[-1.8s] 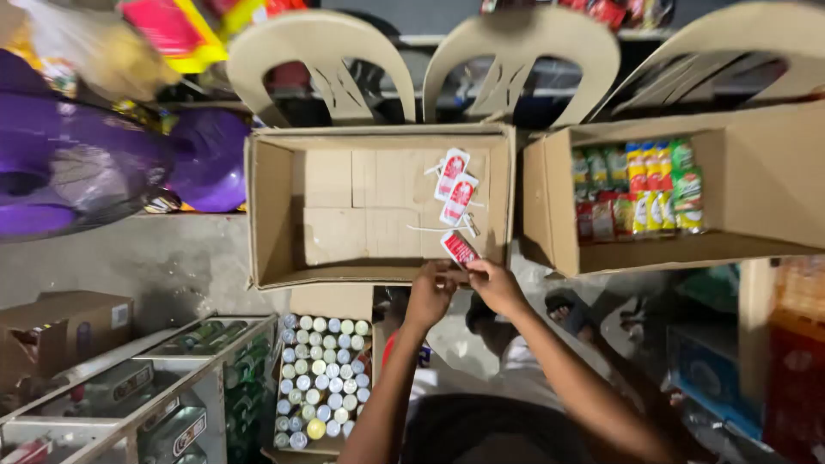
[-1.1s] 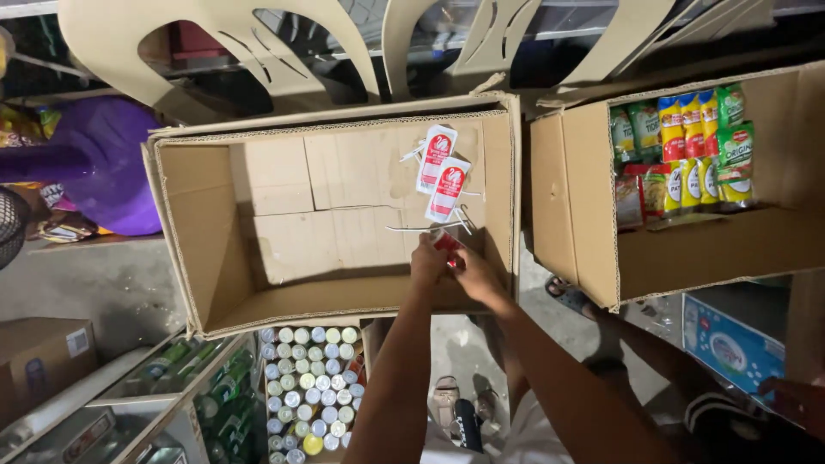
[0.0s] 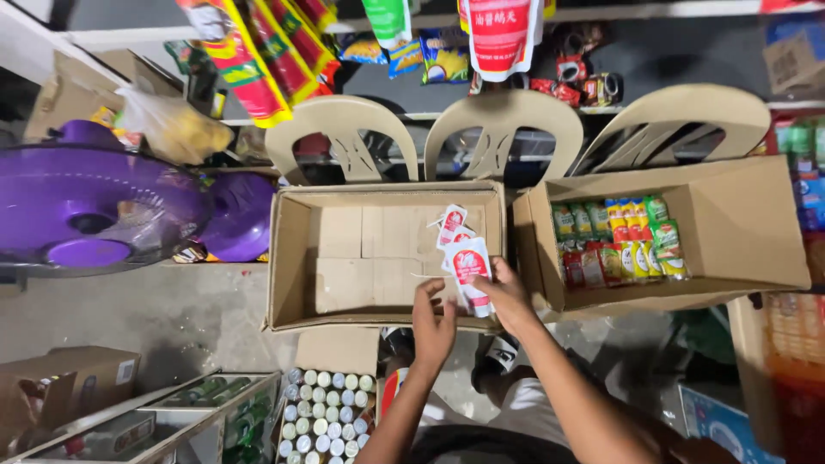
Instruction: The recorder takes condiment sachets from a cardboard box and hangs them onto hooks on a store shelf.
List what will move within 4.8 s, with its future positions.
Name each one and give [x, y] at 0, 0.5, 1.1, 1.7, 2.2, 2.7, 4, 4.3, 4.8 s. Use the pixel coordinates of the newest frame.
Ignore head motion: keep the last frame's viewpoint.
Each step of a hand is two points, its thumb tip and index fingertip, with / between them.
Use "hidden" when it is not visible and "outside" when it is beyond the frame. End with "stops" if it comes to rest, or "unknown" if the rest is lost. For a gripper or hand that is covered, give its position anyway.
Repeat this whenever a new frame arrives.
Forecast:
red and white soy sauce sachet: [472, 275] [449, 255] [497, 275] [555, 106] outside outside outside stops
left hand: [451, 299]/[440, 283] [451, 237]/[458, 230] [481, 178]/[469, 151] outside outside outside [427, 70]/[390, 19] [445, 194]/[426, 166] [469, 304]/[454, 283]
right hand: [471, 278]/[476, 266] [471, 267]/[469, 249] [513, 170]/[512, 164] outside outside outside [547, 51]/[552, 35] [519, 191]/[521, 179] [475, 303]/[470, 289]

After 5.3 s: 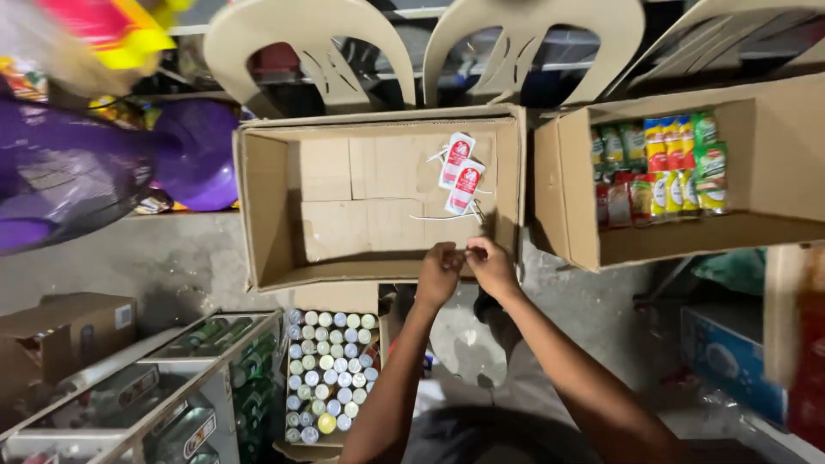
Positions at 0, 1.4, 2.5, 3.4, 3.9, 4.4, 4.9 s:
red and white soy sauce sachet: [465, 187] [474, 213] [523, 281] outside outside outside outside
left hand: [459, 257]/[455, 246] [471, 257]/[471, 251] [488, 273]/[475, 253] unknown
right hand: [467, 253]/[468, 243] [468, 223]/[471, 216] [561, 238]/[552, 220] unknown

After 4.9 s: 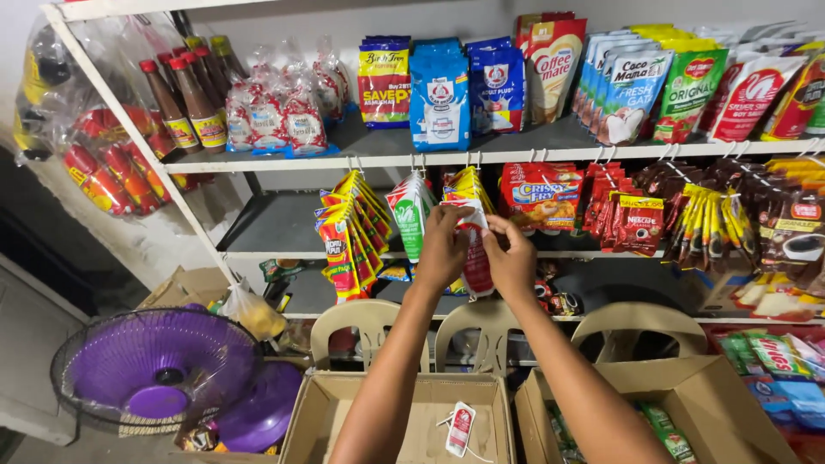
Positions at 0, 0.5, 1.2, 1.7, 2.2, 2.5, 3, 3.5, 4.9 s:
red and white soy sauce sachet: [460, 428] [460, 428] [460, 428] [460, 428] [460, 428] [464, 433] [450, 452] outside [461, 327]
left hand: [459, 236]/[468, 210] [464, 249]/[461, 210] [478, 420]/[459, 381] outside/[451, 444] outside/[444, 457] outside/[460, 457] [452, 461]/[451, 461] outside [449, 320]/[444, 312]
right hand: [484, 232]/[488, 219] [490, 244]/[494, 232] [494, 394]/[495, 383] [468, 459]/[468, 451] outside/[458, 460] outside/[464, 460] outside outside [470, 330]/[475, 321]

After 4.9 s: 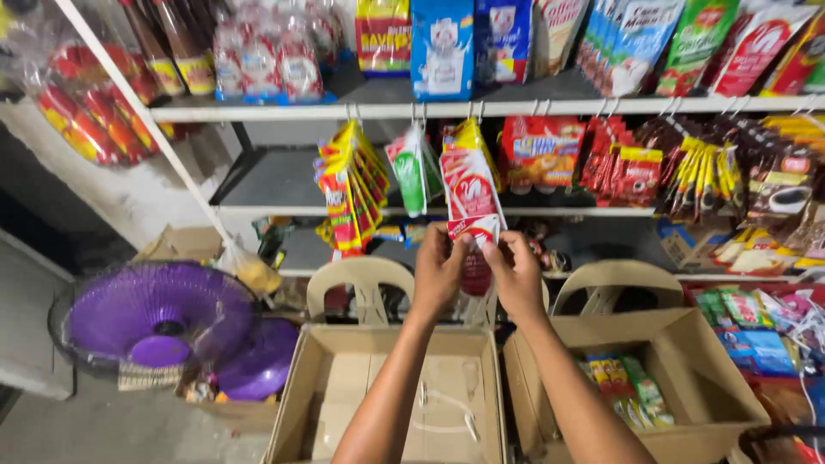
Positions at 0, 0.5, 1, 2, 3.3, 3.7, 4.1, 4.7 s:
red and white soy sauce sachet: [474, 253] [476, 213] [474, 209] [481, 203] stops
left hand: [468, 238]/[463, 232] [464, 196]/[475, 168] [464, 190]/[471, 164] [491, 282]/[488, 266] [521, 450]/[525, 424] [483, 446]/[486, 428] [466, 438]/[463, 423] [455, 428]/[451, 423]
right hand: [486, 249]/[490, 243] [485, 195]/[494, 181] [482, 191]/[489, 175] [518, 274]/[524, 256] [559, 436]/[559, 418] [500, 440]/[500, 423] [470, 434]/[474, 423] [472, 443]/[481, 429]

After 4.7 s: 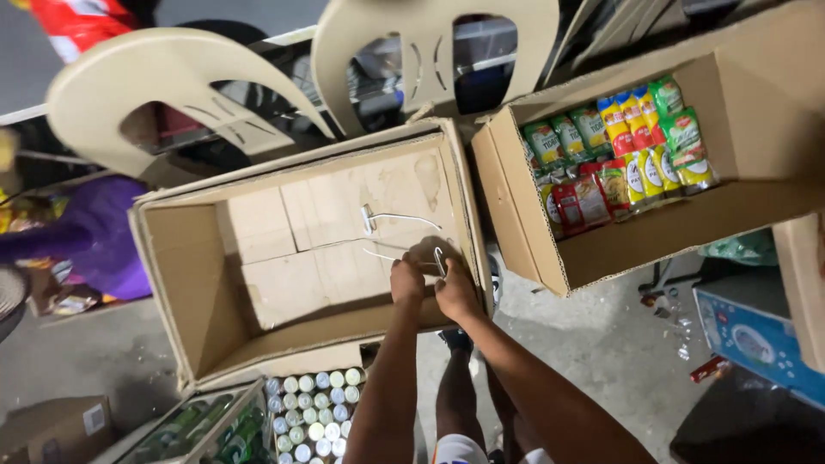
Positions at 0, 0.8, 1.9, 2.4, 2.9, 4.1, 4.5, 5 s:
white wire display hook: [419, 262] [441, 319] outside hidden outside hidden hidden outside
left hand: [417, 266]/[412, 260] [430, 396]/[426, 378] unknown
right hand: [440, 279]/[448, 258] [456, 312]/[448, 302] outside unknown

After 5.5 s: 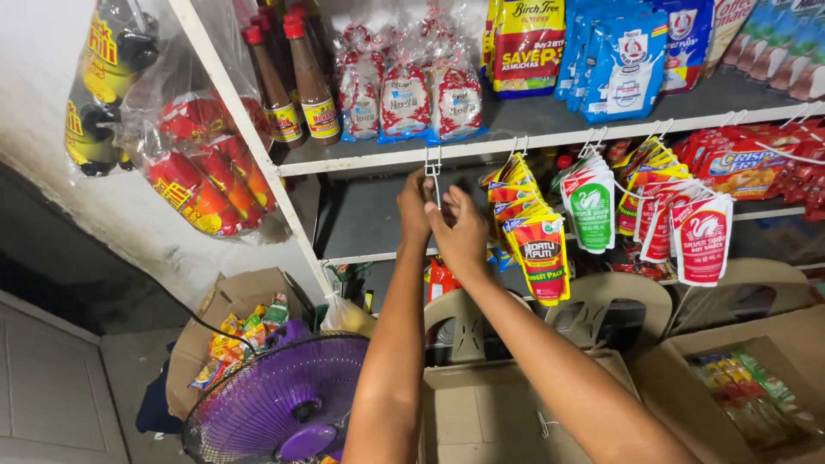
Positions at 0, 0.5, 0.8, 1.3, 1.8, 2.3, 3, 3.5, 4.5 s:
yellow, blue and red sachet: hidden hidden hidden hidden [763, 393] [763, 393] [763, 393] [763, 393] [742, 382]
left hand: [425, 183]/[426, 171] [486, 304]/[476, 285] [614, 378]/[595, 348] outside outside outside outside [751, 405]/[746, 403] [738, 400]/[727, 400]
right hand: [430, 205]/[452, 186] [539, 310]/[536, 288] [685, 372]/[670, 347] outside outside outside outside [759, 406]/[752, 403] [762, 405]/[751, 400]

